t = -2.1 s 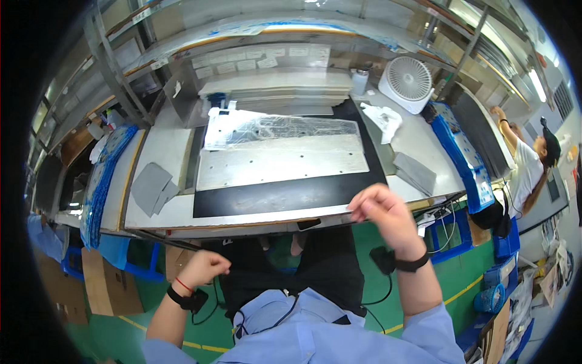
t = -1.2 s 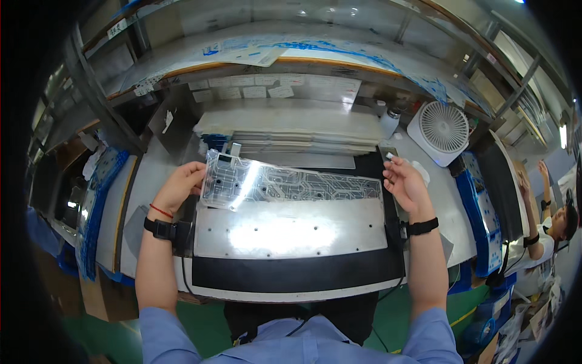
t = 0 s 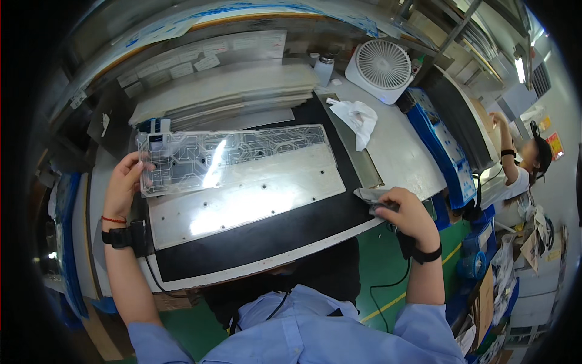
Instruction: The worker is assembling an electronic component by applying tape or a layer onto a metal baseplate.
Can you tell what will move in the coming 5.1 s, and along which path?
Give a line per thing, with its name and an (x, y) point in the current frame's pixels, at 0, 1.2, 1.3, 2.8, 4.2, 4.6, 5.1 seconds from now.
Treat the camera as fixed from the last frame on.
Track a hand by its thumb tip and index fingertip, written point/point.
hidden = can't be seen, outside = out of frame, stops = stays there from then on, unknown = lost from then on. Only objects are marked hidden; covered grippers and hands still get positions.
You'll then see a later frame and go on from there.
transparent keyboard circuit membrane: (236, 158) (231, 149) (229, 149) (232, 150) (239, 157) (234, 146) (238, 136)
white cloth with red patch: (356, 119) (354, 119) (353, 119) (349, 120) (334, 106) stops
left hand: (141, 162)/(147, 156) (138, 160)/(145, 154) (138, 160)/(146, 154) (110, 157)/(116, 158) (142, 159)/(147, 158) (133, 154)/(138, 150) (132, 152)/(137, 151)
right hand: (380, 214)/(382, 204) (361, 118)/(370, 116) (360, 120)/(368, 119) (359, 104)/(360, 109) (348, 105)/(344, 119) (338, 115)/(334, 122) (341, 111)/(338, 116)

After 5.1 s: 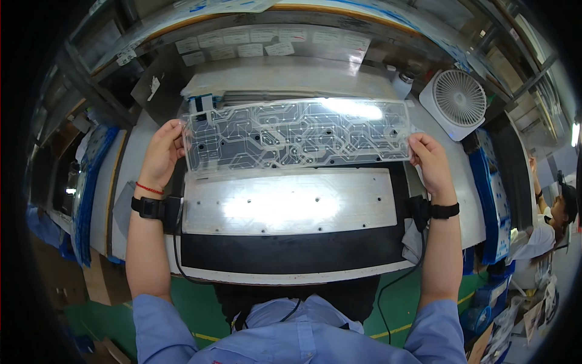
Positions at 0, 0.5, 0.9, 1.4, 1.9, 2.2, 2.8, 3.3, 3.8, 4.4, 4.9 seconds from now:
transparent keyboard circuit membrane: (298, 136) (299, 136) (302, 128) (307, 123) (291, 77) stops
transparent keyboard circuit membrane: hidden hidden hidden hidden (293, 200) (293, 200) (293, 200) (293, 196) (298, 157) (288, 141) (298, 136)
left hand: (179, 125)/(185, 125) (151, 124)/(164, 128) (186, 133)/(192, 127) (184, 115)/(192, 111) (159, 107)/(170, 101) (163, 122)/(175, 116) (168, 123)/(182, 119) (172, 123)/(185, 120) (190, 134)/(201, 135) (181, 129)/(187, 129) (179, 126)/(186, 125)
right hand: (412, 140)/(407, 144) (431, 131)/(424, 130) (421, 137)/(423, 118) (426, 135)/(426, 117) (412, 140)/(405, 135) (395, 156)/(391, 155) (392, 164)/(387, 153) (396, 162)/(393, 156) (410, 145)/(409, 142) (419, 136)/(412, 133) (408, 140)/(403, 146)

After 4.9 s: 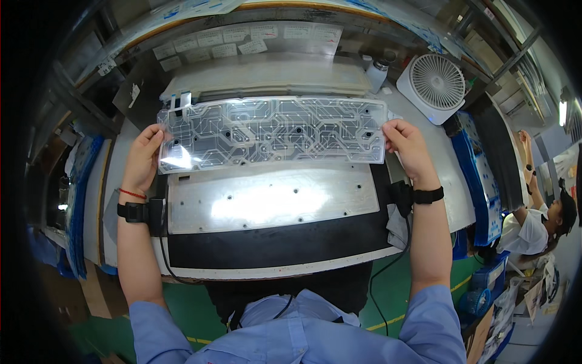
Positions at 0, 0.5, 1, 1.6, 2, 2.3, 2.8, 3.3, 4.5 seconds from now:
transparent keyboard circuit membrane: (275, 132) (268, 120) (275, 118) (263, 75) stops
transparent keyboard circuit membrane: hidden hidden hidden (272, 194) (272, 194) (272, 194) (270, 193) (274, 155) (271, 135)
left hand: (159, 131)/(166, 129) (150, 131)/(157, 133) (163, 130)/(169, 122) (140, 117)/(150, 110) (146, 127)/(157, 121) (149, 128)/(160, 123) (152, 129)/(165, 124) (165, 129)/(181, 132) (146, 128)/(159, 127)
right hand: (384, 127)/(380, 133) (405, 116)/(397, 119) (394, 125)/(400, 98) (382, 132)/(376, 129) (369, 151)/(366, 144) (371, 156)/(367, 151) (372, 151)/(369, 148) (392, 131)/(390, 128) (409, 115)/(403, 116)

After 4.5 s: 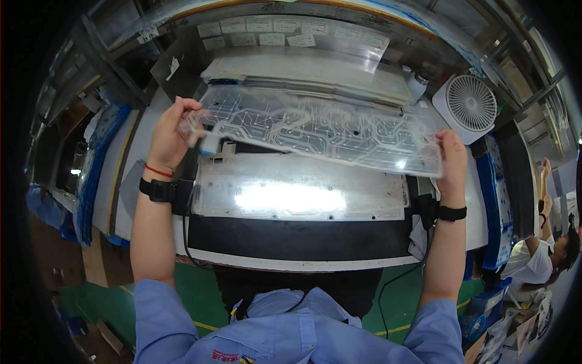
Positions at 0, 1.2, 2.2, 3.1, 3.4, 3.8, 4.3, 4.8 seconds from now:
transparent keyboard circuit membrane: (314, 129) (308, 66) (308, 66) (308, 66) (308, 66) hidden hidden hidden
transparent keyboard circuit membrane: (300, 187) (300, 187) (301, 188) (308, 176) (314, 148) (312, 121) (305, 117) (313, 106)
left hand: (184, 101)/(198, 102) (184, 99)/(195, 96) (193, 103)/(206, 101) (212, 116)/(225, 125) (219, 127)/(226, 129) (203, 111)/(212, 106) (202, 110)/(210, 107) (190, 103)/(202, 104)
right hand: (445, 131)/(439, 131) (408, 151)/(405, 143) (397, 182)/(401, 165) (419, 148)/(415, 147) (421, 146)/(417, 145) (431, 134)/(425, 135) (426, 136)/(419, 136) (441, 132)/(434, 132)

